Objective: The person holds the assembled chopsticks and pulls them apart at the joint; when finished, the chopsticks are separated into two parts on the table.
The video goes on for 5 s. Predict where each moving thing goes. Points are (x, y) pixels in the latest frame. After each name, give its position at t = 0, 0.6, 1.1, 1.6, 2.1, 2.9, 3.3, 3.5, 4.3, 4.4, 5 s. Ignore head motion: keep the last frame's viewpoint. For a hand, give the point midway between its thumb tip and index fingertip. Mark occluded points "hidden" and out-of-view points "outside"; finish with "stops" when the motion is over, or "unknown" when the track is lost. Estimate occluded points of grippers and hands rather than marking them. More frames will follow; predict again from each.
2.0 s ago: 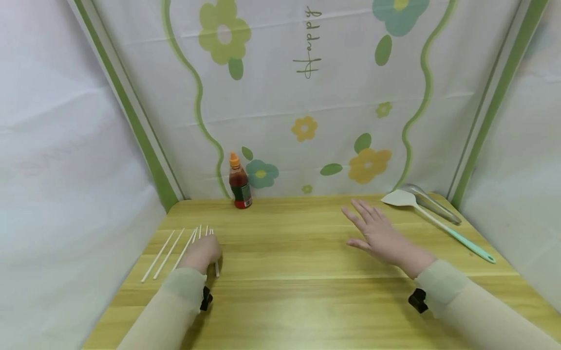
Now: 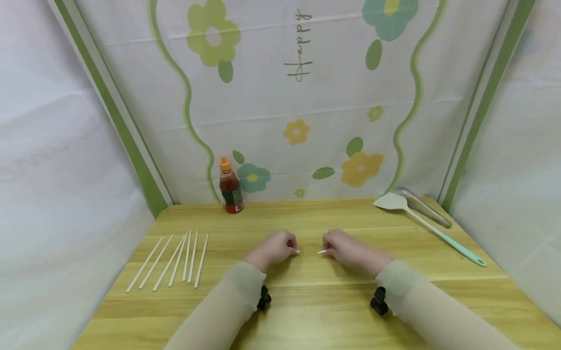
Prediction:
white chopstick handle half: (199, 274) (199, 274) (200, 263) (271, 235) (291, 240) (294, 245) (294, 248) (289, 249) stops
white chopstick tip half: (204, 246) (204, 246) (210, 243) (293, 227) (313, 240) (322, 248) stops
white chopstick handle half: (191, 269) (191, 269) (191, 269) (191, 269) (191, 269) (191, 269) (191, 269) (191, 269) (194, 258) (204, 253) (288, 236)
white chopstick tip half: (195, 244) (195, 244) (195, 244) (195, 244) (195, 244) (195, 244) (195, 244) (195, 244) (205, 237) (214, 232) (306, 237)
left hand: (296, 254) (245, 244) (199, 258) (269, 238) (297, 243) (298, 249) (295, 244) (265, 232) (194, 249) (203, 245) (296, 244)
right hand: (326, 253) (324, 257) (323, 257) (301, 230) (302, 243) (324, 251) (324, 251) (323, 251) (323, 250) (320, 248) (297, 246)

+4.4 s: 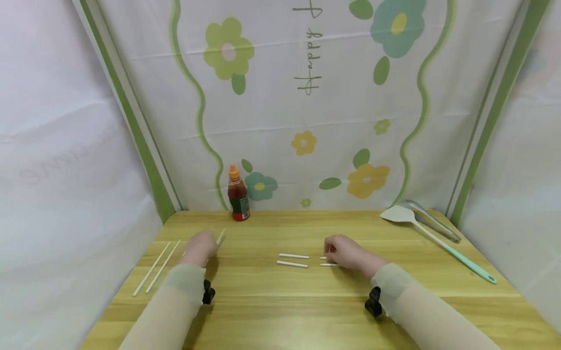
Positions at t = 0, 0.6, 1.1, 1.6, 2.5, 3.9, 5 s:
white chopstick handle half: (210, 258) (295, 244) (297, 262) (270, 258) (300, 276) stops
white chopstick tip half: (221, 237) (313, 245) (319, 264) (349, 258) (330, 275) stops
white chopstick handle half: (189, 275) (189, 275) (189, 275) (189, 275) (189, 275) (217, 252) (297, 261)
white chopstick tip half: (197, 249) (197, 249) (197, 249) (197, 249) (197, 249) (231, 231) (319, 262)
left hand: (210, 250) (302, 252) (306, 266) (277, 264) (302, 279) (217, 252) (309, 269)
right hand: (326, 257) (303, 254) (308, 268) (344, 264) (333, 277) (327, 265) (310, 268)

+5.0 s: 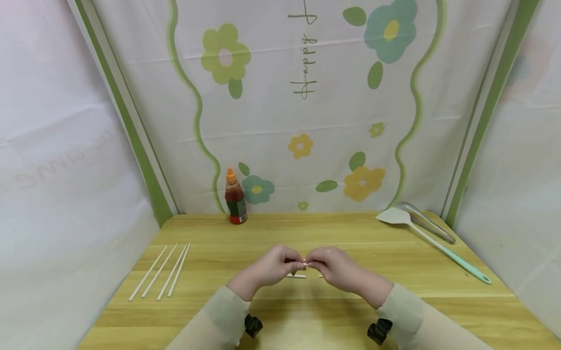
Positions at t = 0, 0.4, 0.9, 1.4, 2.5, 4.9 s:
white chopstick handle half: (294, 262) (279, 254) (290, 282) (296, 282) (289, 283) (289, 283)
white chopstick tip half: (316, 262) (332, 246) (331, 278) (329, 284) stops
white chopstick handle half: (174, 283) (174, 283) (174, 283) (174, 283) hidden (287, 290)
white chopstick tip half: (185, 257) (185, 257) (185, 257) (185, 257) hidden (335, 293)
left hand: (306, 270) (290, 260) (287, 283) (292, 284) unknown
right hand: (306, 269) (325, 252) (333, 282) (331, 287) (319, 276) (337, 298)

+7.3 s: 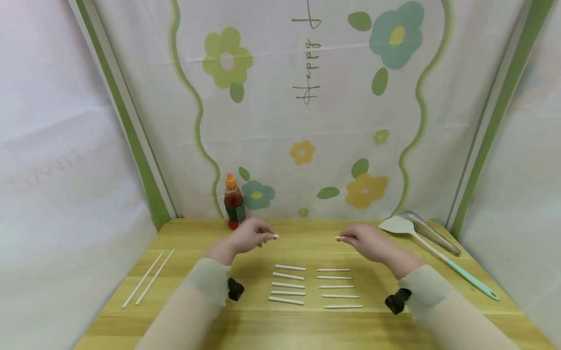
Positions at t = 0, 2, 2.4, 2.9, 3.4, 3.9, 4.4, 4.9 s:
white chopstick handle half: (268, 236) (287, 262) stops
white chopstick tip half: (346, 238) (332, 266) stops
white chopstick handle half: (146, 291) (182, 273) (260, 261) (294, 292) (293, 305) (292, 316) (284, 316) (284, 316)
white chopstick tip half: (164, 263) (199, 245) (282, 250) (317, 298) (357, 300) (340, 326) (338, 327) (345, 330)
white chopstick handle half: (133, 293) (133, 293) (133, 293) (133, 293) (133, 293) (133, 293) (133, 293) (174, 288)
left hand: (276, 242) (186, 266) (265, 262) (303, 299) unknown
right hand: (340, 244) (315, 246) (293, 256) (311, 297) (356, 299) (342, 323) stops

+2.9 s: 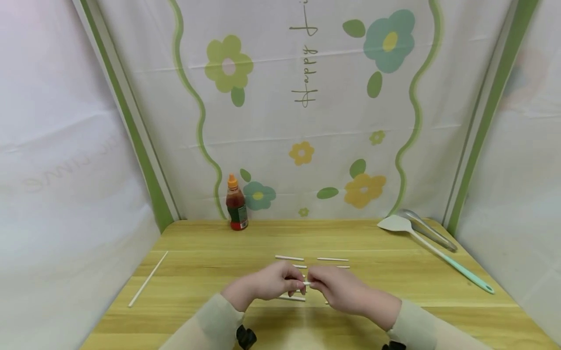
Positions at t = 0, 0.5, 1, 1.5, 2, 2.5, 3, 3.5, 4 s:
white chopstick handle half: (295, 283) (295, 296) (294, 308) (287, 308) stops
white chopstick tip half: (316, 284) (354, 287) (339, 312) (337, 313) (344, 315) stops
white chopstick handle half: (139, 293) (139, 293) (139, 293) (139, 293) (178, 286) (224, 278) (276, 268) (293, 281) hidden
white chopstick tip half: (158, 265) (158, 265) (158, 265) (158, 265) (158, 265) (232, 261) (300, 258) (314, 281) (360, 262)
right hand: (311, 290) (355, 292) (342, 316) (342, 317) (342, 317) (333, 299) (309, 272) (306, 292) (354, 267)

